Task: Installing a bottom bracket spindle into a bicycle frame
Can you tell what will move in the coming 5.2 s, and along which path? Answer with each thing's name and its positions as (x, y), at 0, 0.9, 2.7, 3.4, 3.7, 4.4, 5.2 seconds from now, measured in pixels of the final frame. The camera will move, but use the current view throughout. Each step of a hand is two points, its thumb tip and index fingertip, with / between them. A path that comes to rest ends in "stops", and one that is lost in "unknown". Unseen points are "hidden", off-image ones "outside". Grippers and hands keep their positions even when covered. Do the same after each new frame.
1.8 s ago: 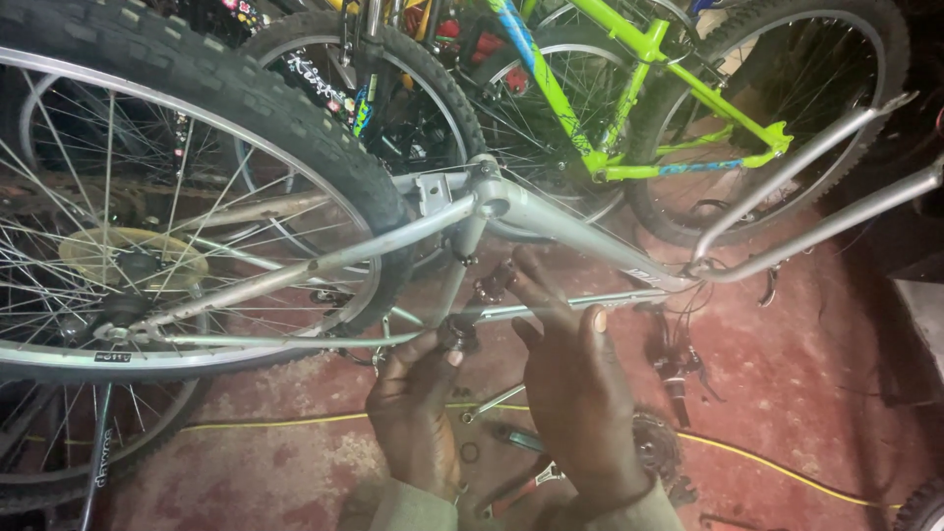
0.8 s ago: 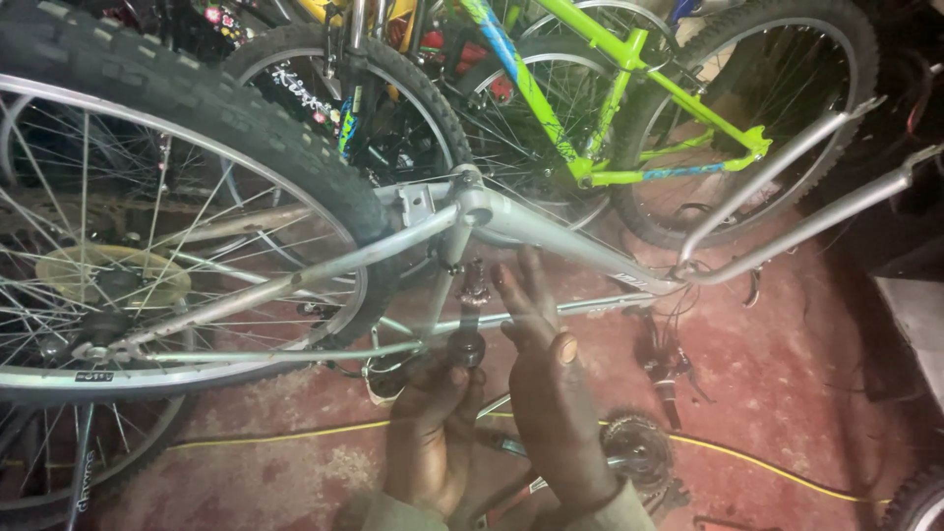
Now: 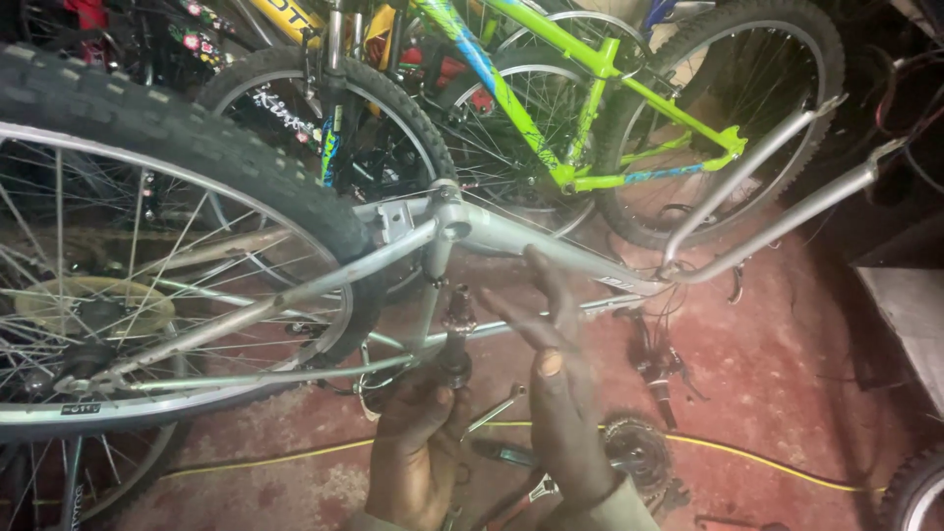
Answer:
dark bottom bracket spindle with bearings and cup: (457, 338) (459, 338) (463, 337) (463, 343) (464, 357) (465, 334) (460, 335)
left hand: (449, 393)/(445, 367) (445, 387)/(434, 366) (439, 375)/(456, 354) (438, 385)/(453, 353) (439, 390)/(452, 366) (436, 380)/(440, 367) (439, 382)/(427, 361)
right hand: (552, 356)/(485, 302) (503, 383)/(477, 325) (528, 352)/(483, 309) (558, 346)/(468, 311) (522, 385)/(473, 328) (559, 357)/(496, 316) (515, 359)/(479, 304)

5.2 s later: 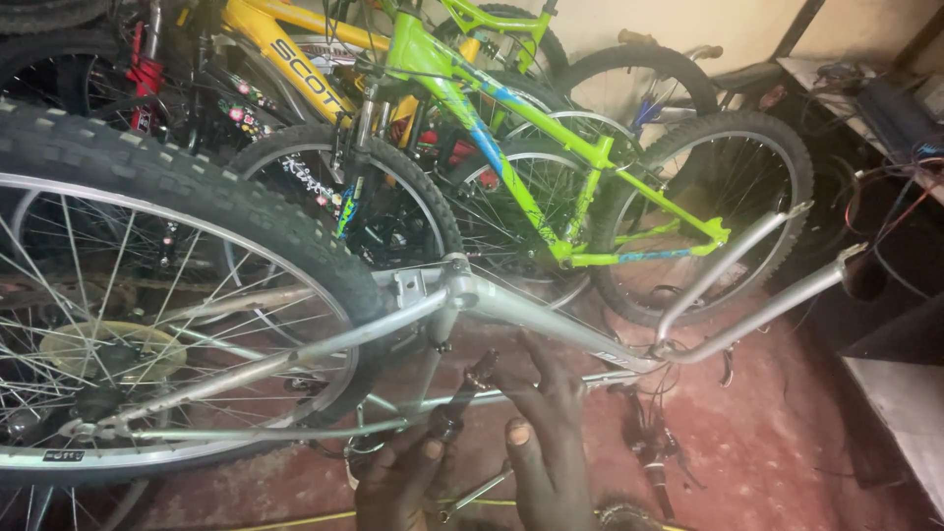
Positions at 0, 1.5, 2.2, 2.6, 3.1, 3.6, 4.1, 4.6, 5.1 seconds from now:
dark bottom bracket spindle with bearings and cup: (460, 401) (438, 392) (447, 392) (450, 391) (454, 392) (452, 399) (480, 368) (481, 366) (479, 358)
left hand: (436, 448)/(426, 426) (431, 443)/(432, 416) (444, 444)/(451, 409) (451, 446)/(465, 423) (452, 448)/(468, 418) (456, 446)/(450, 420) (438, 438)/(427, 423) (427, 432)/(418, 419) (415, 429)/(411, 420)
right hand: (519, 428)/(485, 373) (493, 401)/(510, 352) (449, 440)/(472, 373) (450, 440)/(477, 369) (446, 441)/(473, 374) (445, 444)/(458, 399) (477, 410)/(484, 383) (485, 401)/(485, 393) (472, 404)/(477, 389)

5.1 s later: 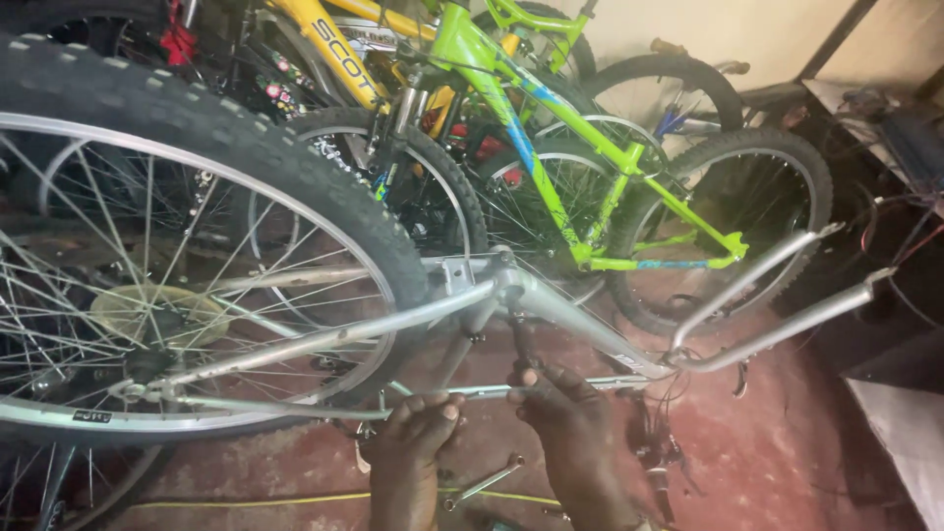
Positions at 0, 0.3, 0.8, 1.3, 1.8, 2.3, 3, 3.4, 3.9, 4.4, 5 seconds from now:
dark bottom bracket spindle with bearings and cup: (522, 345) (519, 335) (517, 326) (511, 320) (506, 310) (504, 300) (507, 298) hidden hidden hidden hidden
left hand: (451, 410)/(446, 401) (450, 409)/(442, 399) (440, 413)/(430, 401) (421, 409)/(413, 400) (403, 401)/(394, 389) (359, 368)/(332, 330) (365, 386)/(340, 329) (363, 386)/(342, 329) (367, 386)/(351, 329) stops
right hand: (514, 389)/(519, 375) (518, 384)/(514, 364) (519, 348)/(514, 348) (513, 337)/(506, 338) (504, 317)/(498, 326) (503, 306)/(499, 309) (505, 298)/(504, 305) (505, 310)/(510, 313) (526, 330)/(530, 336) (547, 393)/(550, 401) (555, 348)/(560, 363)

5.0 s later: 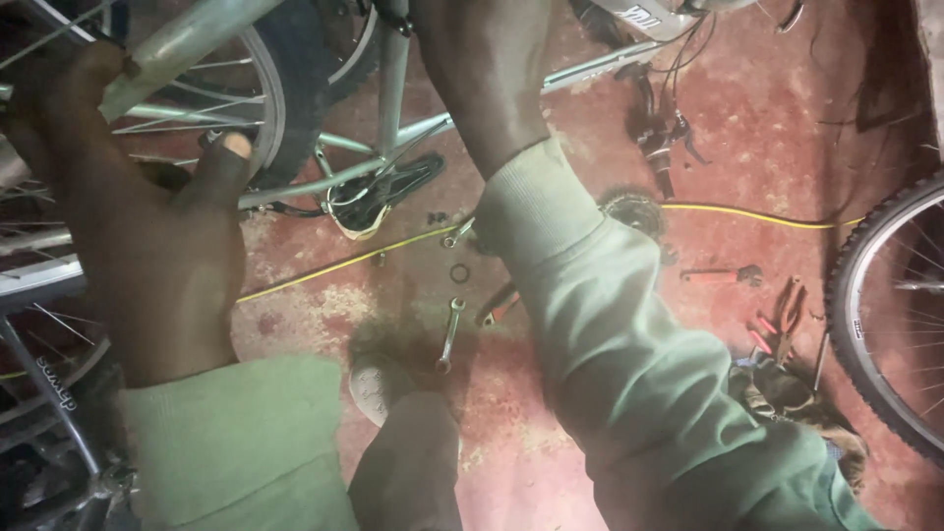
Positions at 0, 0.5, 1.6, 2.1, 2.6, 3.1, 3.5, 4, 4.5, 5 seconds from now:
left hand: (229, 148)/(121, 57) (215, 159)/(105, 56) (208, 172)/(82, 59) (210, 165)/(85, 60) (211, 163)/(79, 65) stops
right hand: outside/(554, 24) outside outside outside outside outside outside outside outside outside

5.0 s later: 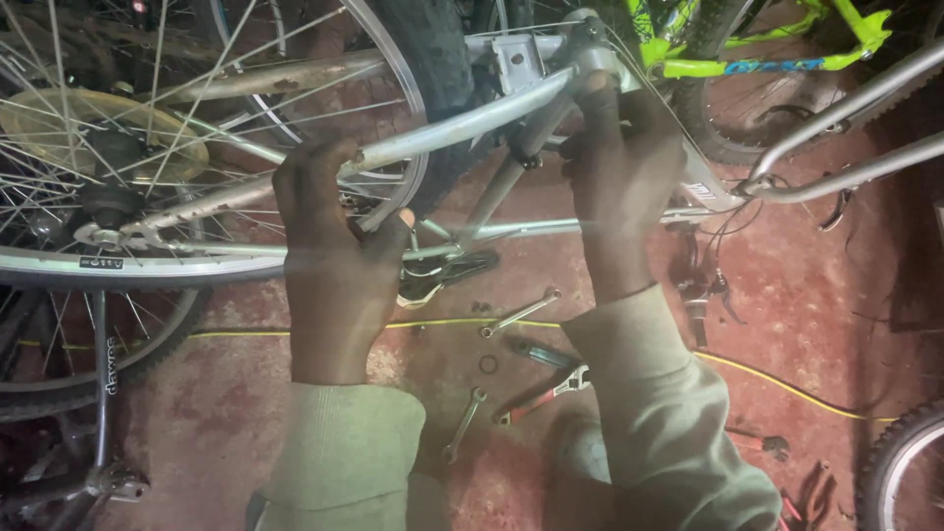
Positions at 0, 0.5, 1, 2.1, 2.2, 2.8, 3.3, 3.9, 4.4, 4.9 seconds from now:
right hand: (597, 65)/(577, 127) (586, 72)/(596, 147) (630, 66)/(565, 116) (594, 80)/(594, 128) (593, 68)/(563, 126) (596, 79)/(585, 140) (597, 75)/(572, 123) (577, 89)/(608, 110) (577, 114)/(594, 101) (581, 71)/(614, 108)

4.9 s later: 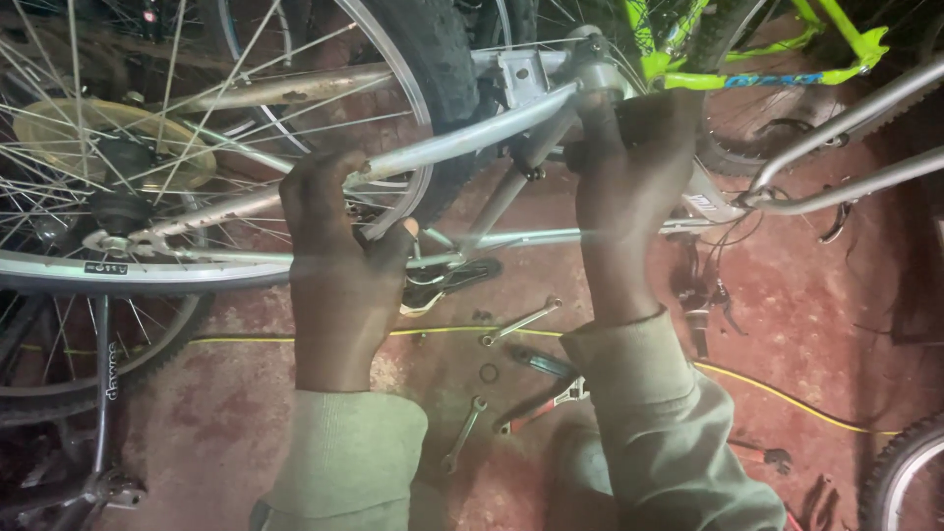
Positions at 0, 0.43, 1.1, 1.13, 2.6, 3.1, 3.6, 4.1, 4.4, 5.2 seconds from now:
right hand: (586, 85)/(618, 122) (578, 113)/(628, 112) (591, 98)/(628, 125) (589, 95)/(625, 124) (599, 98)/(601, 113) (582, 120)/(620, 120) (577, 116)/(605, 110) (586, 118)/(603, 109) (587, 110)/(618, 112) (581, 123)/(602, 117)

